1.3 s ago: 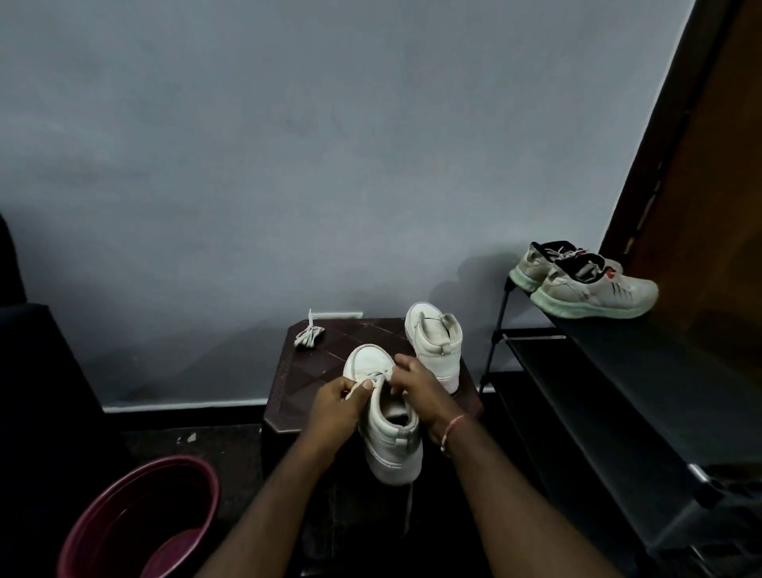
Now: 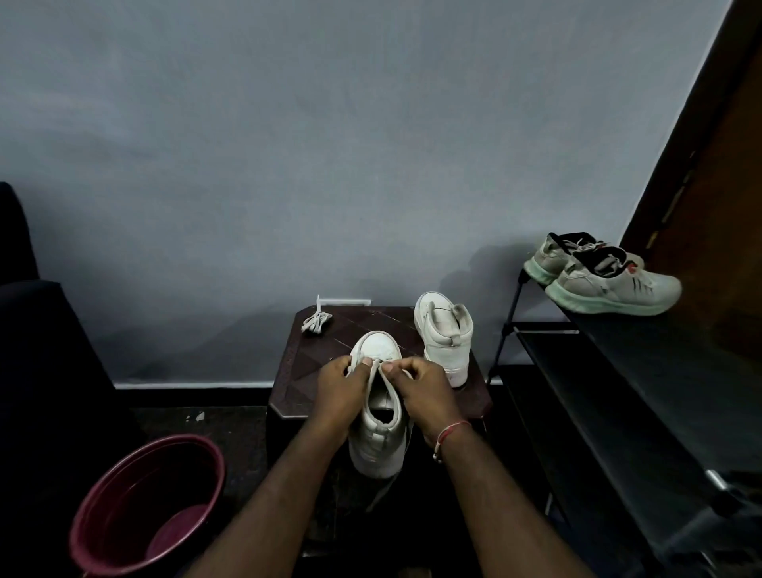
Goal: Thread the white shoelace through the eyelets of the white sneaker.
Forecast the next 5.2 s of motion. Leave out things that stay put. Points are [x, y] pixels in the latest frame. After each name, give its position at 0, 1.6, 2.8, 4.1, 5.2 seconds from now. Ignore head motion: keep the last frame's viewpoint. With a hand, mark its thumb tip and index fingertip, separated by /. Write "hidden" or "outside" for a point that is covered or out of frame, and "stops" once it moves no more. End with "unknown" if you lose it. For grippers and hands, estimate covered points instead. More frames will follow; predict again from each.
white shoelace: [377, 365] [452, 453] [490, 487] [467, 460] [428, 469]
left hand: [367, 359]/[371, 371] [423, 351]/[444, 308] [466, 400]/[498, 376] [464, 473]/[472, 474] [475, 504]/[473, 518]
right hand: [383, 364]/[385, 370] [421, 379]/[414, 363] [475, 373]/[473, 392] [477, 414]/[460, 427] [520, 387]/[506, 403]

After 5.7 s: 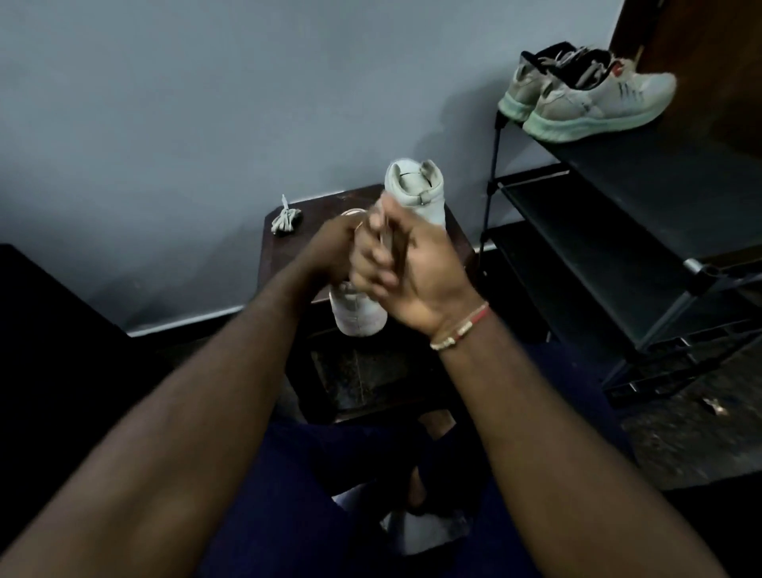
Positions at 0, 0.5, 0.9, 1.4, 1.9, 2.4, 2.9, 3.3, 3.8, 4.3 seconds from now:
white sneaker: [355, 280] [361, 278] [361, 285] [365, 275] [359, 271] [356, 268] [354, 269] [349, 268] [337, 241] [313, 232]
white shoelace: [383, 238] [357, 221] [356, 232] [371, 225] [352, 224] [346, 242] [336, 246] hidden hidden hidden
white shoelace: [286, 219] [286, 219] [286, 219] [286, 219] [286, 219] [286, 219] [286, 219] [286, 219] [286, 214] [267, 228]
left hand: [375, 225]/[375, 243] [366, 236]/[352, 218] [367, 235]/[371, 225] [355, 224]/[362, 213] [333, 236]/[342, 221] [338, 245]/[348, 233] [352, 250]/[346, 254] [312, 256]/[318, 252] [301, 233]/[282, 206] [265, 234]/[265, 233]
right hand: [376, 196]/[372, 228] [364, 208]/[380, 222] [328, 190]/[367, 237] [353, 193]/[370, 227] [350, 226]/[343, 206] [342, 256]/[347, 255] [349, 243]/[339, 232] [312, 255]/[327, 230] [313, 227]/[316, 211] [289, 232]/[293, 209]

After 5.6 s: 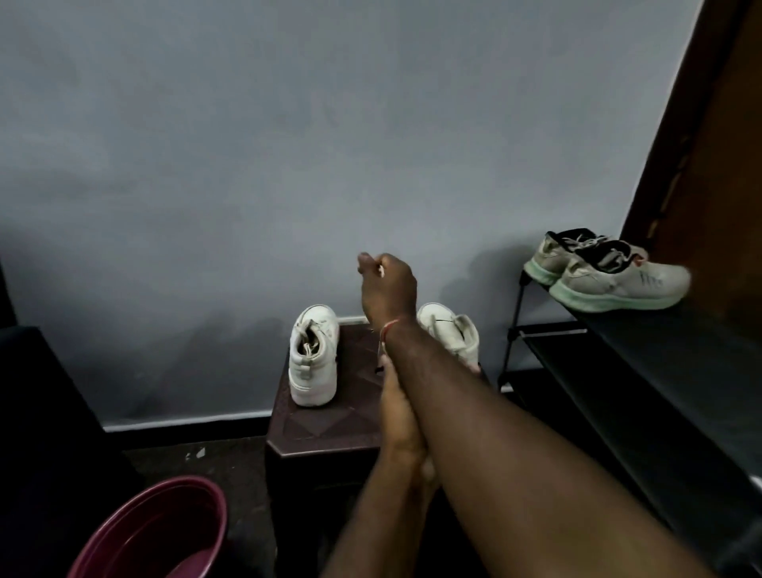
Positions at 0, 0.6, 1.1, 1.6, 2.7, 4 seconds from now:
white sneaker: [451, 337] [450, 347] [449, 355] [442, 383] [439, 444] [437, 432]
white shoelace: [381, 271] hidden hidden hidden [478, 321] [481, 446]
right hand: [364, 256]/[362, 275] [266, 190]/[296, 201] [414, 302]/[434, 300] [409, 327]/[429, 330] [473, 304]/[463, 299] [453, 380]/[457, 398]

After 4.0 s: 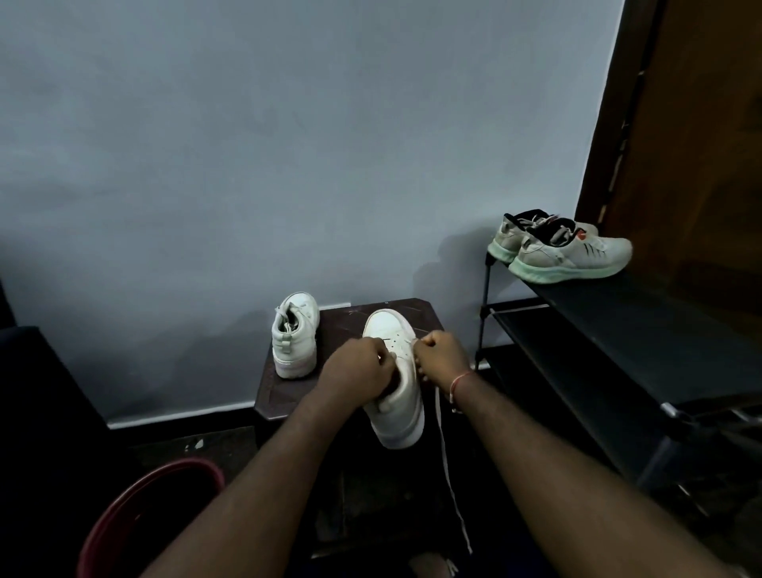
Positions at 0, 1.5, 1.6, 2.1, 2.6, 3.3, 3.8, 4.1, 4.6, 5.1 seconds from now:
white sneaker: [393, 379] [390, 396] [390, 397] [388, 398] [386, 395] [382, 396] [370, 399] [375, 397] [384, 393] [385, 390]
white shoelace: [436, 393] [456, 412] [456, 412] [445, 399] [417, 373] [423, 387] [365, 336] [367, 337] [371, 346] [357, 346]
left hand: [392, 350]/[382, 359] [392, 358]/[402, 359] [392, 359]/[402, 358] [395, 352]/[401, 356] [353, 285]/[358, 278] [377, 356]/[369, 359] [352, 363]/[365, 360] [354, 337]/[371, 355] [370, 344]/[371, 355] [355, 309]/[359, 318]
right hand: [414, 344]/[416, 357] [425, 347]/[419, 346] [423, 350]/[420, 350] [412, 353]/[412, 358] [391, 352]/[398, 351] [385, 339]/[383, 345] [365, 343]/[362, 345] [368, 347]/[364, 345] [377, 352]/[376, 351] [378, 348]/[382, 350]

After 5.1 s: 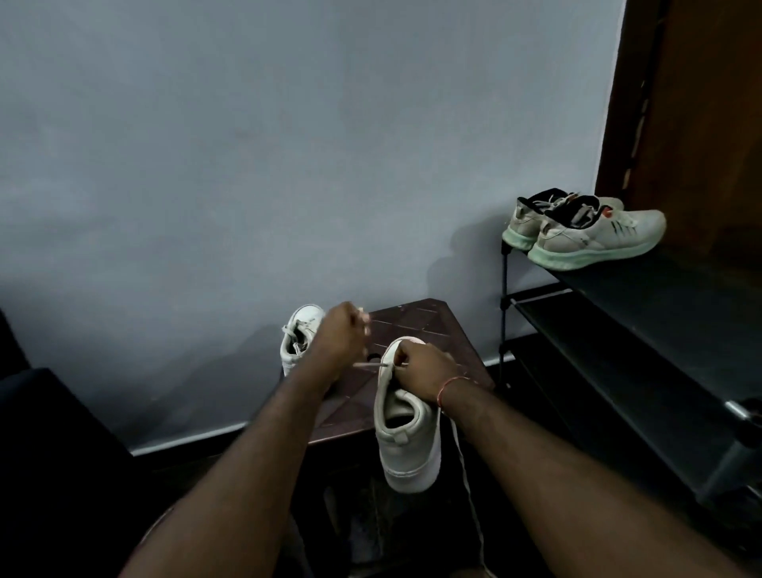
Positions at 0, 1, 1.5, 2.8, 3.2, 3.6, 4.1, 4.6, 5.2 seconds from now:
white shoelace: [371, 365] [389, 364] [365, 323] [355, 290] [347, 255] [362, 289] [379, 332] [432, 373] [440, 323]
left hand: [365, 324]/[370, 334] [389, 359]/[375, 384] [337, 267]/[341, 281] [343, 246]/[344, 260] [339, 224]/[339, 238] [354, 257]/[356, 273] [358, 306]/[337, 286] [418, 351]/[417, 359] [420, 329]/[419, 332]
right hand: [394, 363]/[399, 364] [397, 365]/[395, 362] [394, 369]/[396, 356] [398, 366]/[395, 358] [399, 370]/[393, 360] [382, 318]/[386, 298] [402, 302]/[402, 293] [457, 395]/[458, 395] [444, 309]/[441, 308]

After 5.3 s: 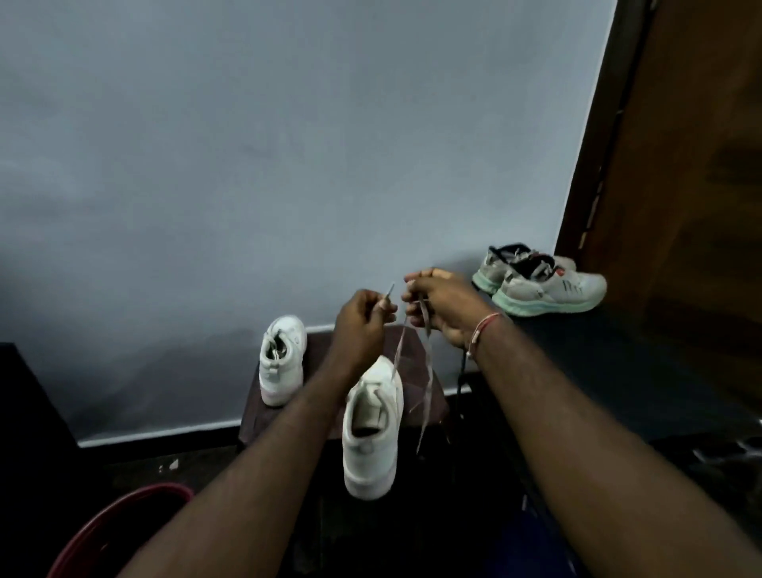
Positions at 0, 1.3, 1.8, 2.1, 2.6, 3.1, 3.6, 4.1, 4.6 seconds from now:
white sneaker: [371, 428] [371, 428] [369, 421] [371, 424] [370, 423] [369, 423] [371, 421] [369, 419] [365, 354]
white shoelace: [411, 328] [340, 177] [369, 365] [377, 374] [384, 370] [384, 378] [399, 369] [406, 362] [357, 243]
left hand: [384, 300]/[388, 307] [313, 67]/[325, 72] [364, 360]/[362, 367] [375, 374]/[372, 370] [376, 375]/[367, 373] [377, 381]/[369, 374] [374, 383]/[367, 375] [377, 384]/[370, 380] [330, 169]/[335, 159]
right hand: [412, 286]/[407, 281] [341, 90]/[349, 110] [377, 372]/[384, 372] [388, 374]/[393, 376] [391, 352]/[396, 363] [389, 379]/[402, 386] [406, 348]/[412, 338] [408, 344]/[434, 341] [374, 149]/[366, 160]

